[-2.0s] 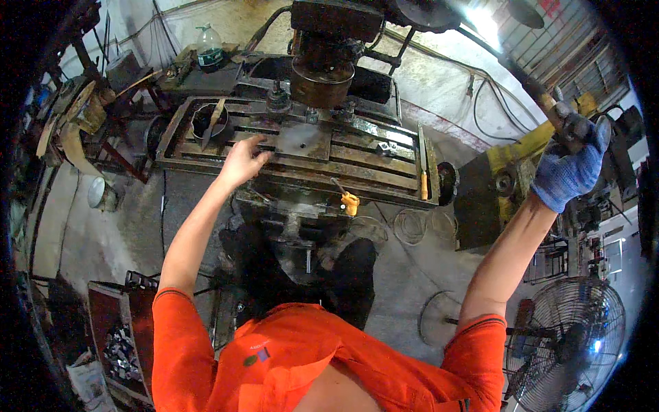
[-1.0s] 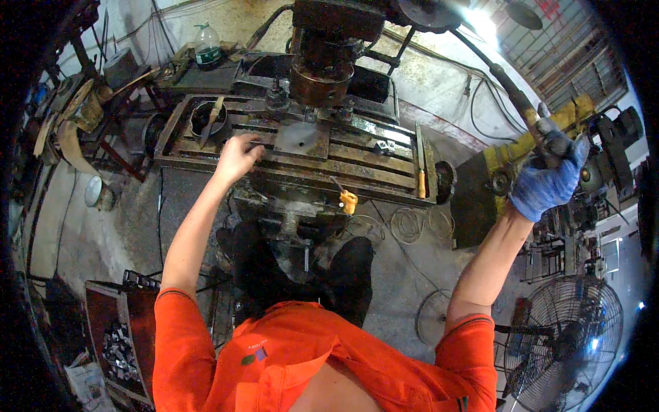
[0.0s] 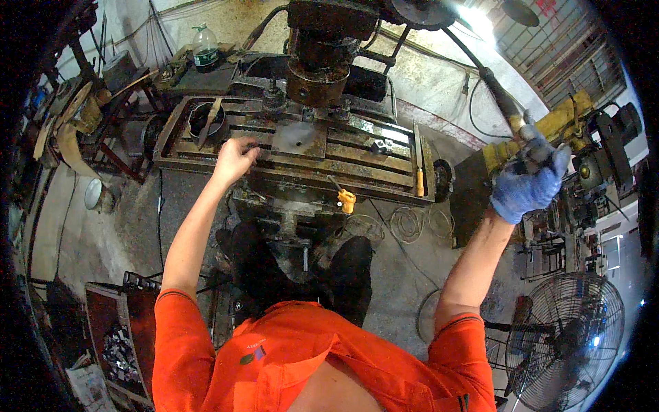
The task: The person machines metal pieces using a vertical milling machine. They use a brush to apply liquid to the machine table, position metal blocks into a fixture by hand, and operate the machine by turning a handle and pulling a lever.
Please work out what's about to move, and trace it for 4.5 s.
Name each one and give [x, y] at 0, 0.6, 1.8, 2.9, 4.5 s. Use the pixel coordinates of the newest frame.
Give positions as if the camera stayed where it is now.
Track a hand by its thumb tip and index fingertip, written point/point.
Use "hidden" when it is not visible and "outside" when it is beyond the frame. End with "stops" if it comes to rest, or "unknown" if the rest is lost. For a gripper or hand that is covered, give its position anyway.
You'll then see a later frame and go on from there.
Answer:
long metal feed lever: [499, 95] [493, 94] [478, 102] [486, 96] [544, 38]
left hand: [257, 149]/[255, 141] [252, 152]/[251, 150] [228, 170]/[228, 168] [111, 232]/[112, 229] [121, 327]/[121, 325]
right hand: [541, 144]/[538, 140] [524, 143]/[530, 143] [528, 171]/[503, 152] [538, 179]/[511, 165] [335, 206]/[339, 204]

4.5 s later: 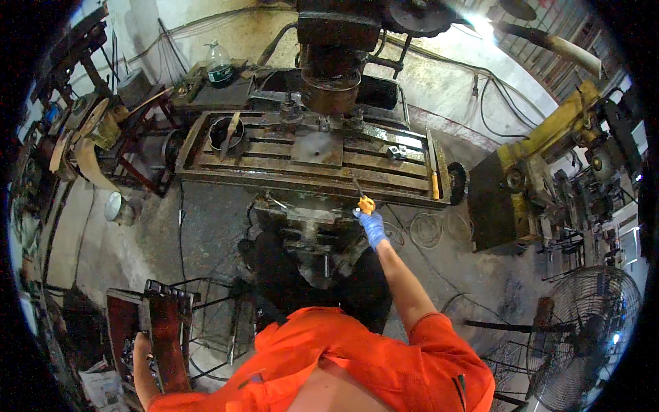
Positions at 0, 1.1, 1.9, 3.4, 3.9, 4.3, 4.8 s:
long metal feed lever: [535, 37] [535, 37] [535, 37] [535, 37] [535, 37] [516, 60] [490, 80]
yellow air blow gun: [366, 204] [349, 178] [296, 239] [365, 206] stops
small metal block: hidden hidden [214, 219] [325, 127] stops
left hand: [142, 333]/[142, 331] [147, 317]/[149, 318] [212, 212]/[218, 207] [323, 135]/[323, 129] [319, 131]/[311, 121] [323, 130]/[315, 121] [324, 130]/[313, 126]
right hand: [355, 213]/[359, 211] [354, 193]/[370, 192] [302, 261]/[317, 248] [381, 221]/[386, 215] [522, 117]/[525, 101] [600, 108]/[585, 84] [555, 143]/[546, 131]

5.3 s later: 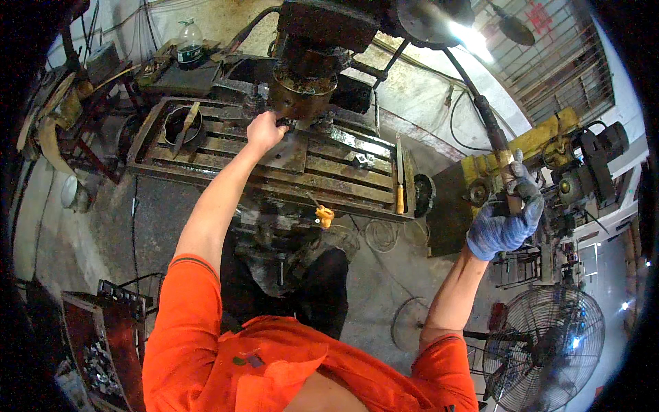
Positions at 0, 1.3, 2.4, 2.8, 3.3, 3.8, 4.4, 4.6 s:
long metal feed lever: [487, 116] [489, 118] [474, 126] [465, 127] [485, 131] [505, 125] [566, 106] [555, 78]
wooden-handled brush: [186, 127] [254, 124] [286, 142] [279, 139] [280, 138] [284, 134] [264, 128] [210, 120]
left hand: [286, 128]/[274, 125] [234, 133]/[234, 127] [269, 148]/[269, 142] [262, 147]/[263, 141] [263, 144]/[262, 141] [264, 139]/[262, 136] [250, 131]/[248, 127] [199, 133]/[198, 126]
right hand: [535, 196]/[517, 172] [520, 182]/[520, 178] [506, 203]/[490, 181] [495, 206]/[474, 203] [512, 203]/[494, 182] [540, 182]/[529, 163] [596, 139]/[596, 122] [510, 173]/[516, 161]

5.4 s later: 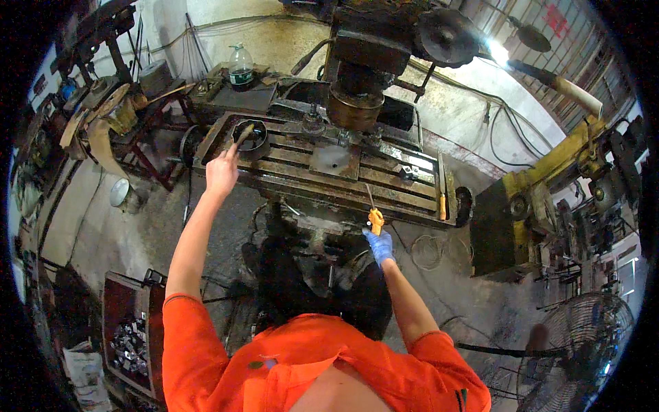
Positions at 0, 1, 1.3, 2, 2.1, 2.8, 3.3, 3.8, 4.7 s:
yellow air blow gun: [376, 218] [407, 218] [388, 225] [354, 159] [360, 175] [292, 253] [305, 255] [316, 257] [336, 243]
left hand: [237, 155]/[235, 144] [223, 143]/[223, 137] [228, 143]/[226, 139] [191, 163]/[192, 160] [188, 176]/[191, 173] [251, 222]/[254, 211] [135, 309]/[130, 309] [129, 297]/[131, 299] [280, 191]/[282, 192]
right hand: [364, 231]/[369, 233] [392, 239]/[400, 218] [377, 244]/[385, 224] [358, 175]/[369, 177] [366, 188]/[378, 191] [305, 268]/[322, 263] [319, 273]/[327, 264] [327, 276]/[334, 264] [340, 262]/[356, 257]

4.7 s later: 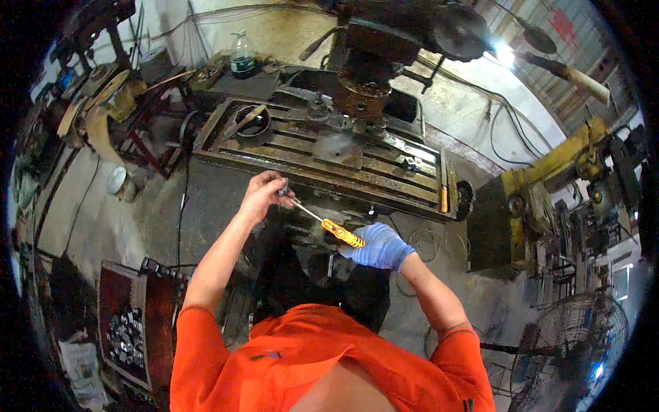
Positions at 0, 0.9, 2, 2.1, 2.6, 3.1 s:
long metal feed lever: [556, 69] [556, 69] [556, 69] [559, 67] [518, 106] [510, 112]
yellow air blow gun: [339, 232] [372, 205] [376, 209] stops
small metal block: [282, 190] [324, 142] [341, 128] stops
left hand: [283, 177]/[284, 178] [326, 148]/[325, 138] [341, 135]/[334, 125] stops
right hand: [342, 251]/[357, 246] [366, 211]/[373, 212] [571, 123]/[573, 109] [615, 115]/[608, 89] [569, 182]/[557, 168] [550, 183]/[535, 172]

